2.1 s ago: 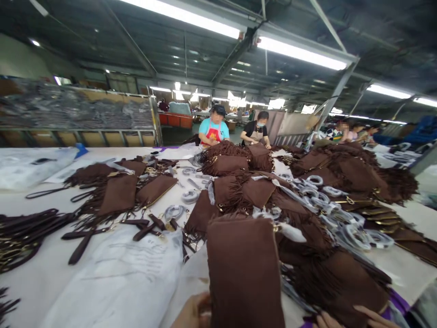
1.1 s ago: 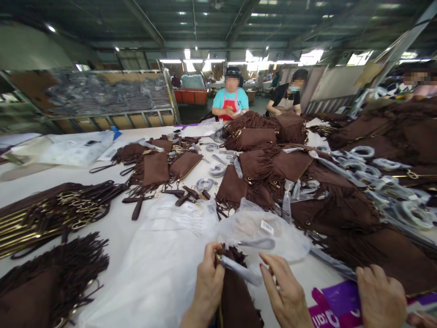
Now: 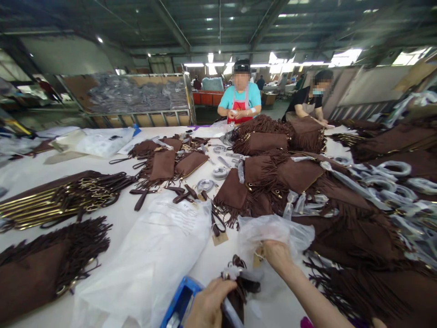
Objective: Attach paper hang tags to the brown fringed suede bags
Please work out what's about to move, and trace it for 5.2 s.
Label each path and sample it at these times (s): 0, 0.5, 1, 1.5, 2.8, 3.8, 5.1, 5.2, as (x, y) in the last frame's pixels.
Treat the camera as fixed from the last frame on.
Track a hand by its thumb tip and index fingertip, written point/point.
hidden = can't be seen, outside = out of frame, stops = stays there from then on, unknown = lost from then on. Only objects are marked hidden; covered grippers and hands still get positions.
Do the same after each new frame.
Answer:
brown fringed suede bag: (234, 301) (238, 296) (245, 301) (252, 306) (238, 313) (244, 303) (230, 320) (231, 319)
brown paper hang tag: hidden hidden hidden (273, 270) (265, 286) (270, 264) hidden hidden
translucent plastic bag of tags: (274, 237) (275, 242) (276, 247) (278, 255) stops
left hand: (212, 302)/(235, 287) (245, 317)/(254, 305) unknown
right hand: (262, 245)/(264, 249) (249, 252)/(250, 248) (256, 251)/(255, 251) (272, 255)/(271, 260) (274, 251)/(272, 248) (268, 258)/(264, 252) (245, 265)/(241, 269) (246, 262)/(241, 267)

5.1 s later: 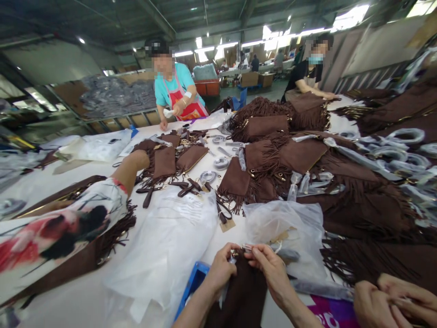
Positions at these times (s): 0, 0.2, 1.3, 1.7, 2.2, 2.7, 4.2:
left hand: (233, 277)/(240, 254) (241, 269)/(243, 256) (245, 257)/(248, 249) (242, 254)/(246, 253) (246, 258)/(240, 252) (234, 244)/(231, 244) (239, 247)/(238, 247)
right hand: (252, 247)/(249, 251) (253, 244)/(250, 249) (255, 252)/(250, 256) (254, 253)/(249, 259) (255, 255)/(252, 261) (247, 247)/(241, 249) (274, 265)/(262, 255)

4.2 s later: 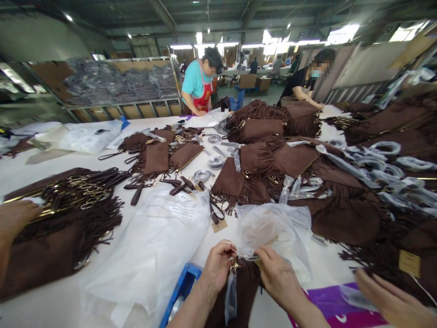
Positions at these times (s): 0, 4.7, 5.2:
brown fringed suede bag: hidden (357, 210) (259, 326)
right hand: (264, 266)/(253, 256) (331, 228)/(317, 215) outside

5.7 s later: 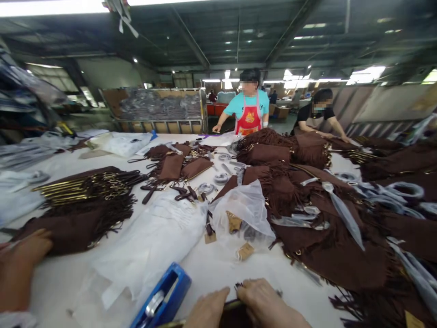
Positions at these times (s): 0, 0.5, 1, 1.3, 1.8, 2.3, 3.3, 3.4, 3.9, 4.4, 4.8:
brown fringed suede bag: (232, 317) (211, 323) (209, 314) (213, 304) (213, 304) (213, 304) (216, 317) (214, 316) (219, 319) (219, 313) (218, 320)
brown paper hang tag: (244, 251) (248, 251) (251, 251) (253, 246) hidden hidden (278, 264) (276, 264) (274, 270) stops
left hand: (228, 326)/(233, 287) (243, 314)/(241, 303) (251, 281)/(248, 278) (250, 254)/(250, 245) (248, 248)/(250, 248) (262, 248)/(261, 255) (259, 292)/(258, 289) (261, 291)/(260, 289) (249, 278)/(253, 269) (263, 286)/(266, 286) (263, 295)/(263, 291)
right hand: (255, 307)/(243, 304) (239, 262)/(237, 259) (256, 239)/(255, 248) (255, 239)/(253, 248) (269, 259)/(259, 245) (267, 274)/(257, 265) (261, 274)/(254, 271) (262, 271)/(254, 268) (267, 284)/(262, 290) (267, 268)/(264, 276) (263, 275)/(257, 277)

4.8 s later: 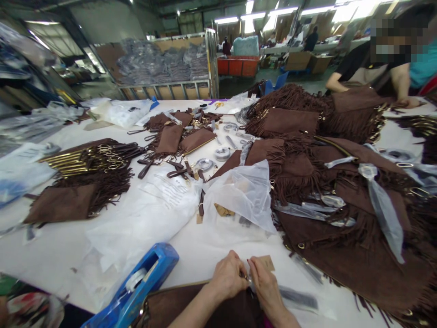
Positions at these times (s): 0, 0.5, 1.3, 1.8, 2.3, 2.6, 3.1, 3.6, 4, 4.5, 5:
brown fringed suede bag: (191, 307) (196, 311) (190, 314) (193, 319) (195, 318) (198, 321) (207, 321) stops
brown paper hang tag: (266, 262) (266, 262) (266, 262) (264, 269) (261, 269) (261, 269) (262, 268) (264, 266) (258, 265) hidden hidden
left hand: (247, 286)/(248, 280) (243, 286)/(244, 280) (236, 299)/(245, 296) (242, 284)/(243, 292) (240, 288)/(247, 295) (242, 289)/(247, 298) (242, 284)/(245, 289) (239, 267)/(240, 269) (239, 260)/(240, 262) (246, 271)/(244, 276) (245, 270)/(243, 275)
right hand: (250, 266)/(245, 264) (254, 288)/(247, 287) (248, 295)/(248, 301) (253, 297)/(248, 301) (254, 297)/(248, 300) (253, 298)/(248, 303) (253, 296)/(249, 299) (249, 270)/(250, 282) (246, 267)/(248, 279) (248, 262)/(247, 272) (248, 263)/(248, 273)

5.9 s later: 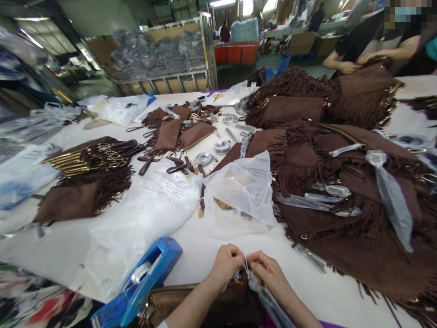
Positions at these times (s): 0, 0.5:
right hand: (250, 263)/(248, 267) (254, 271)/(244, 271)

